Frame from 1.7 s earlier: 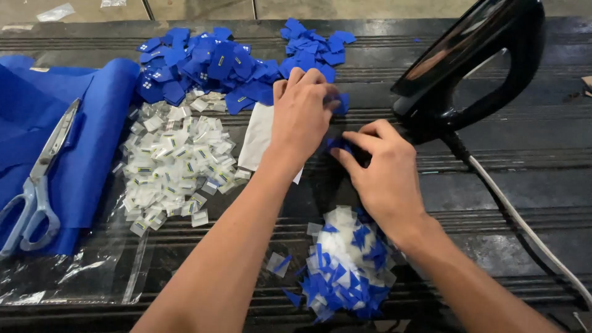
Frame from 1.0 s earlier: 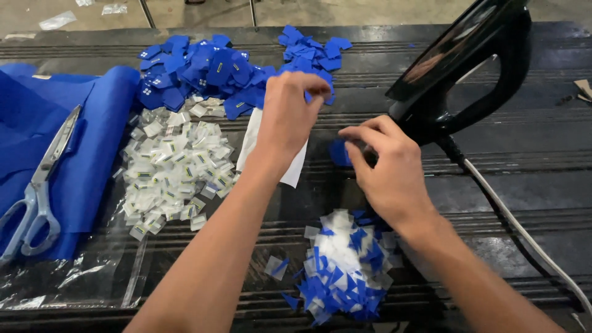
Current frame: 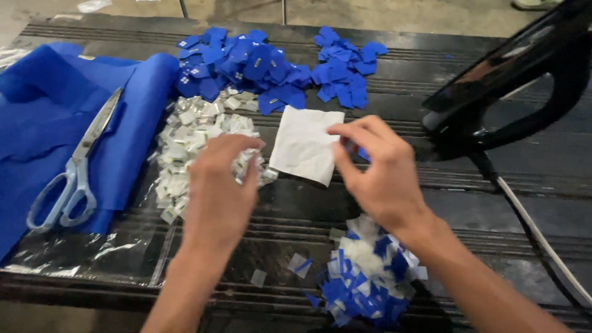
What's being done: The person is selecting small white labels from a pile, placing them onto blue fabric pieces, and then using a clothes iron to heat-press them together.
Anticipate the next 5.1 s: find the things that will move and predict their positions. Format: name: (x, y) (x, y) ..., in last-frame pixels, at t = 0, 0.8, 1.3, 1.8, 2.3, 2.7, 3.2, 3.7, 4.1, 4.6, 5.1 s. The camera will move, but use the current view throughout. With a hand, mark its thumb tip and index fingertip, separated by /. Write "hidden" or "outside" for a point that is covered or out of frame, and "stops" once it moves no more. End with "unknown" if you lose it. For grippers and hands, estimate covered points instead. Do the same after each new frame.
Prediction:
pile of small white labels: (199, 148) (211, 150) (207, 151) (198, 147) (197, 148) (195, 150) (202, 153) (203, 158) (214, 148) stops
left hand: (253, 159)/(266, 144) (199, 159)/(191, 134) (174, 148)/(175, 129) (182, 142)/(172, 126) (160, 142)/(165, 131) (156, 137)/(171, 129) (176, 149)/(173, 141) (209, 185)/(188, 142) (187, 154)/(196, 141) (173, 140)/(175, 132) (208, 173)/(196, 127)
right hand: (333, 142)/(324, 132) (234, 145)/(223, 131) (227, 123)/(211, 112) (195, 155)/(179, 113) (225, 140)/(208, 114) (206, 142)/(194, 115) (209, 128)/(198, 123) (217, 161)/(209, 143) (231, 137)/(216, 131) (237, 113)/(217, 110) (214, 181)/(197, 122)

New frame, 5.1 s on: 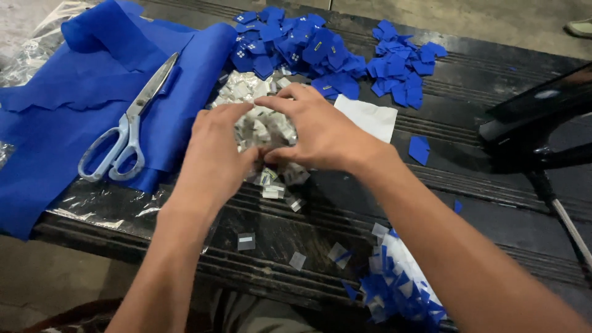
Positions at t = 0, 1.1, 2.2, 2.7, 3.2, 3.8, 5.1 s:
pile of small white labels: (261, 131) (254, 130) (240, 138) (256, 127) (254, 130) (259, 130) (275, 135)
left hand: (257, 151)/(252, 104) (218, 101)/(221, 90) (227, 164)/(223, 119) (233, 122)/(235, 108) (219, 104)/(216, 100) (221, 103)/(224, 102) (260, 140)/(272, 126)
right hand: (264, 160)/(254, 100) (295, 80)/(282, 76) (237, 168)/(244, 112) (269, 113)/(261, 106) (284, 91)/(274, 88) (305, 96)/(268, 86) (281, 156)/(271, 116)

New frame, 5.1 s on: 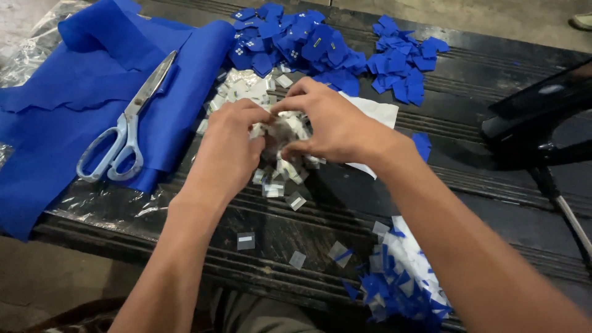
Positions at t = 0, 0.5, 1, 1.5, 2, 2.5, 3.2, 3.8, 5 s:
pile of small white labels: (275, 134) (260, 125) (263, 121) (263, 119) (272, 126) (274, 124) (271, 125) (271, 128) (255, 128)
left hand: (260, 140)/(272, 125) (239, 111)/(233, 88) (251, 123)/(252, 108) (238, 124)/(239, 107) (239, 117)/(239, 106) (246, 110)/(248, 102) (248, 100)/(253, 91) (247, 99)/(256, 94) (368, 148)/(364, 144)
right hand: (281, 156)/(271, 115) (282, 120)/(281, 113) (268, 127)/(270, 95) (284, 109)/(270, 93) (304, 80)/(294, 61) (307, 83)/(290, 58) (298, 100)/(274, 73) (292, 100)/(269, 75) (399, 101)/(408, 85)

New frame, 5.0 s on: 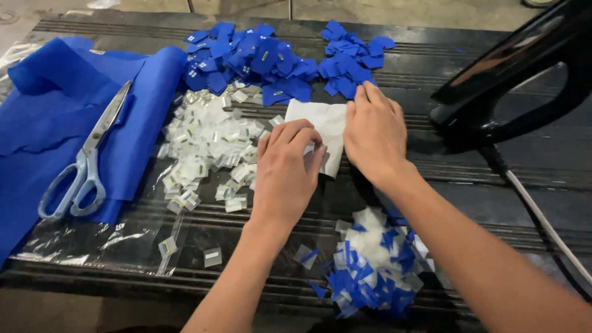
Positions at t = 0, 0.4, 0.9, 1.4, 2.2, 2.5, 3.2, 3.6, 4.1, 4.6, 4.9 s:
clear backing film square: hidden hidden hidden (374, 178) (376, 208) (375, 211) hidden hidden hidden hidden hidden
right hand: (349, 101)/(358, 85) (334, 94)/(339, 82) (373, 200)/(371, 163) (385, 174)/(379, 172) (383, 211)/(376, 209) (377, 210)/(374, 209) (342, 133)/(343, 121) (343, 95)/(339, 94) (345, 90)/(340, 86) (304, 94)/(312, 93) (293, 105)/(299, 92)

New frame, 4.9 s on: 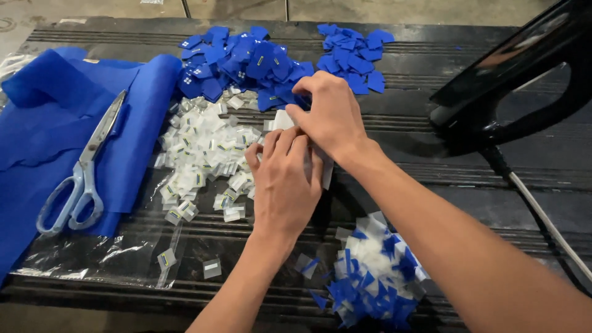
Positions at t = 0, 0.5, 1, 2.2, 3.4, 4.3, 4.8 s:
blue fabric piece: (302, 100) (309, 103) (321, 115) (369, 151) stops
left hand: (315, 151)/(311, 147) (315, 154)/(311, 147) (313, 158)/(309, 146) (321, 157)/(314, 138) (349, 174)/(363, 159) (269, 146)/(269, 149) (314, 106)/(318, 109)
right hand: (291, 109)/(296, 96) (300, 102)/(301, 104) (332, 116)/(327, 115) (367, 161)/(374, 143) (393, 202)/(378, 196) (369, 158)/(368, 138) (369, 154)/(370, 138)

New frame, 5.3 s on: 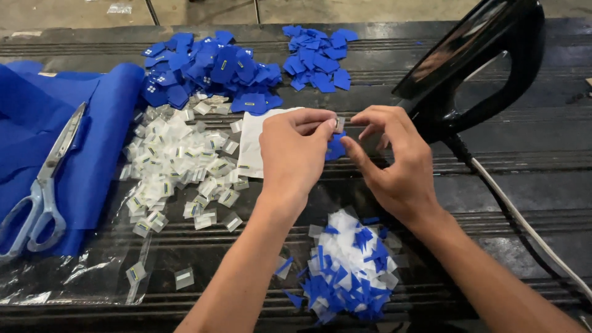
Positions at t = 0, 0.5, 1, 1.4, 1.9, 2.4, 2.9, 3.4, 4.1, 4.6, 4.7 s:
small translucent white label: (339, 124) (345, 130) (344, 129) (342, 128) (345, 132) (351, 130) (353, 132) (332, 139) stops
left hand: (332, 123)/(335, 115) (343, 129)/(342, 123) (343, 135)/(341, 122) (336, 132)/(337, 115) (341, 133)/(336, 116) (331, 135)/(335, 120) (331, 147)/(331, 127) (331, 152)/(330, 130) stops
right hand: (343, 138)/(352, 117) (341, 143)/(347, 129) (343, 144)/(348, 122) (340, 143)/(343, 126) (337, 146)/(341, 132) (346, 139)/(352, 128) (355, 142)/(357, 128) (341, 143)/(334, 131) (336, 144)/(333, 123) stops

